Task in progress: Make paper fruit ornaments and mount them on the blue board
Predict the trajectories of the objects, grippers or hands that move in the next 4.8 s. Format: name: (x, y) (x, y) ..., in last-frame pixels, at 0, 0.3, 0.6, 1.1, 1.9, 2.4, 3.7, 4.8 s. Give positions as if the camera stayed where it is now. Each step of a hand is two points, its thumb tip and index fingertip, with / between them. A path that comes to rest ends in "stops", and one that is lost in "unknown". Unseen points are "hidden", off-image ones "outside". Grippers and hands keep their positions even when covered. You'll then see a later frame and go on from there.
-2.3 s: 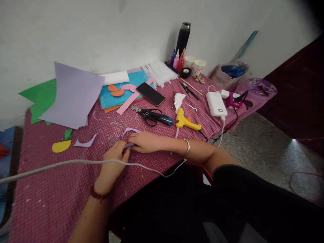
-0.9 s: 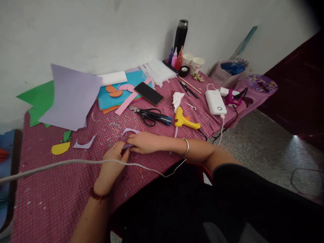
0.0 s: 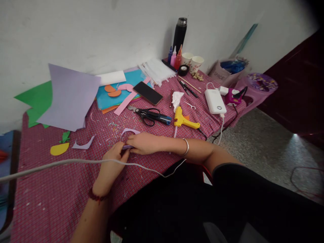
left hand: (128, 149)/(126, 152) (128, 150)/(126, 153) (128, 150)/(126, 153) (128, 150)/(125, 153) (126, 146)/(124, 149) (123, 146)/(123, 146) (128, 148)/(129, 150) (124, 144)/(124, 146)
right hand: (129, 151)/(129, 148) (129, 151)/(129, 148) (129, 151)/(129, 148) (129, 151)/(129, 149) (129, 146)/(129, 144) (128, 142)/(126, 145) (132, 144)/(130, 143) (129, 142)/(127, 141)

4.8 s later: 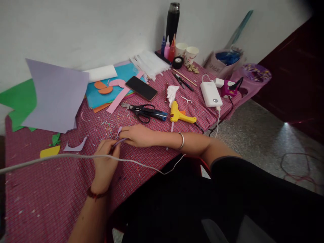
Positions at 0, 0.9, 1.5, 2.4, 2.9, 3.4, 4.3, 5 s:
left hand: (119, 144)/(120, 146) (124, 145)/(122, 142) (114, 147)/(114, 149) (118, 148)/(117, 149) (119, 148)/(117, 151) (121, 148)/(119, 151) stops
right hand: (124, 141)/(122, 141) (120, 145)/(121, 142) (125, 144)/(126, 145) (123, 147)/(124, 148) (122, 147)/(123, 148) (123, 148)/(124, 150) stops

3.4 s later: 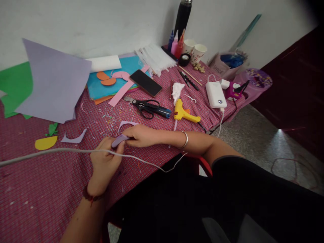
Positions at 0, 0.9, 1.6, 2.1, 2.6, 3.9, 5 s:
stack of folded purple paper semicircles: (119, 140) (120, 142) (120, 142) (121, 142) (121, 143) (123, 144) (127, 146)
left hand: (123, 142)/(120, 145) (125, 143)/(121, 148) (124, 144)/(121, 147) (124, 143)/(121, 148) (125, 143)/(122, 147) (126, 145)/(124, 147) (129, 146)/(126, 149)

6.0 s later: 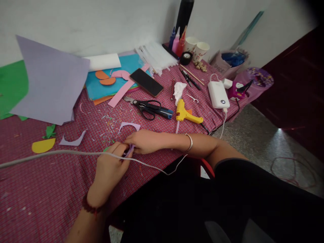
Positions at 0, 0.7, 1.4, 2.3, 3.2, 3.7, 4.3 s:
stack of folded purple paper semicircles: (130, 150) (130, 152) (131, 152) (131, 152) (116, 138) (117, 138) (120, 143)
left hand: (131, 150)/(128, 153) (132, 152)/(128, 155) (132, 152)/(128, 154) (132, 153)/(129, 154) (114, 141)/(115, 146) (114, 149)/(105, 129) (116, 142)/(112, 133)
right hand: (131, 150)/(129, 149) (131, 150)/(130, 149) (131, 150)/(130, 150) (131, 151)/(130, 150) (122, 145)/(131, 144) (121, 137)/(125, 141) (119, 134)/(122, 142)

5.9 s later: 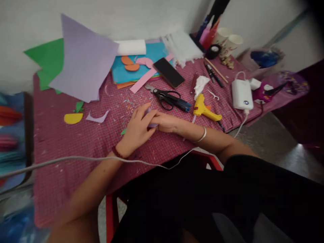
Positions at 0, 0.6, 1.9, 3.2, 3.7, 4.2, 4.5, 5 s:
stack of folded purple paper semicircles: (151, 121) (141, 123) (104, 124) (146, 104) (145, 107) (141, 104) (144, 108) (146, 108)
left hand: (153, 127)/(158, 113) (153, 127)/(149, 116) (116, 129)/(107, 112) (151, 85)/(143, 98) (143, 81)/(141, 101) (148, 87)/(147, 103) (145, 87)/(144, 101) (149, 89)/(146, 102)

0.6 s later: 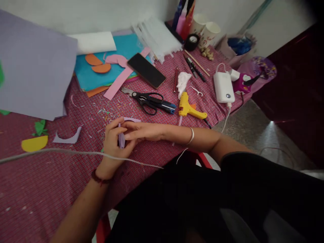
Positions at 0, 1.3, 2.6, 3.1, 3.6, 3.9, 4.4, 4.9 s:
stack of folded purple paper semicircles: (122, 138) (72, 151) (123, 117) (122, 120) (118, 116) (123, 119) (124, 119) (129, 116)
left hand: (137, 139)/(129, 129) (91, 152)/(71, 137) (124, 94)/(118, 110) (112, 91)/(117, 113) (121, 96)/(126, 112) (118, 95)/(122, 110) (124, 97)/(124, 110) (131, 102)/(133, 108)
right hand: (121, 141)/(118, 134) (64, 163)/(64, 150) (122, 112)/(124, 118) (120, 115)/(129, 121) (123, 117)/(119, 107) (120, 116)/(126, 120) (123, 115)/(128, 119) (128, 111)/(130, 110)

